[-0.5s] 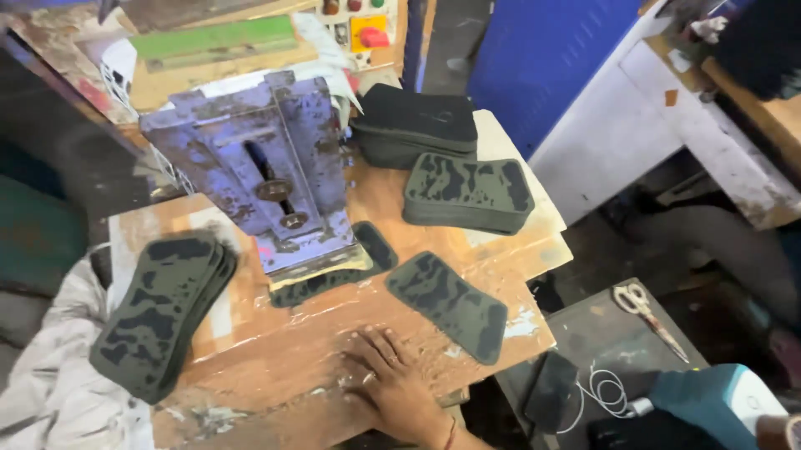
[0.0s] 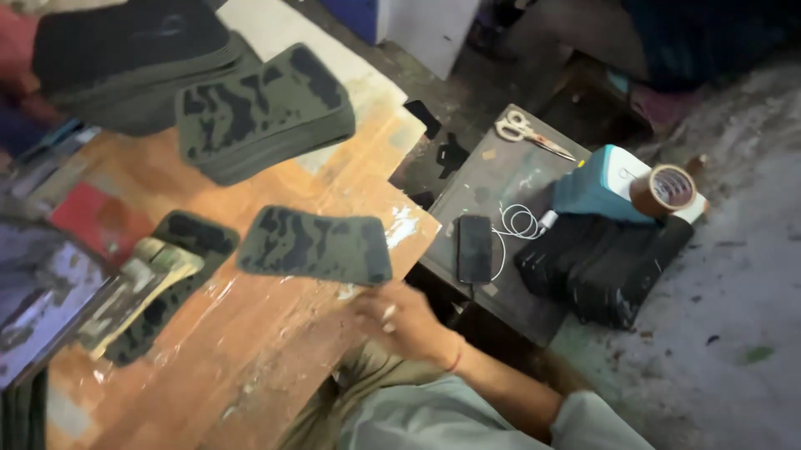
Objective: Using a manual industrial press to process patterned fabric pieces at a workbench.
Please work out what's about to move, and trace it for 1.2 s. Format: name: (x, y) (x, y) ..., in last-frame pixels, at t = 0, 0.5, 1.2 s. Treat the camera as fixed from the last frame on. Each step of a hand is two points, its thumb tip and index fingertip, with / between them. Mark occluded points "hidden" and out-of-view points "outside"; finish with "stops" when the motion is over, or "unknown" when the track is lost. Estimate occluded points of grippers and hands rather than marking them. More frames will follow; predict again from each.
right hand: (360, 321)/(352, 307) (447, 232)/(467, 211) (234, 382)/(198, 349)

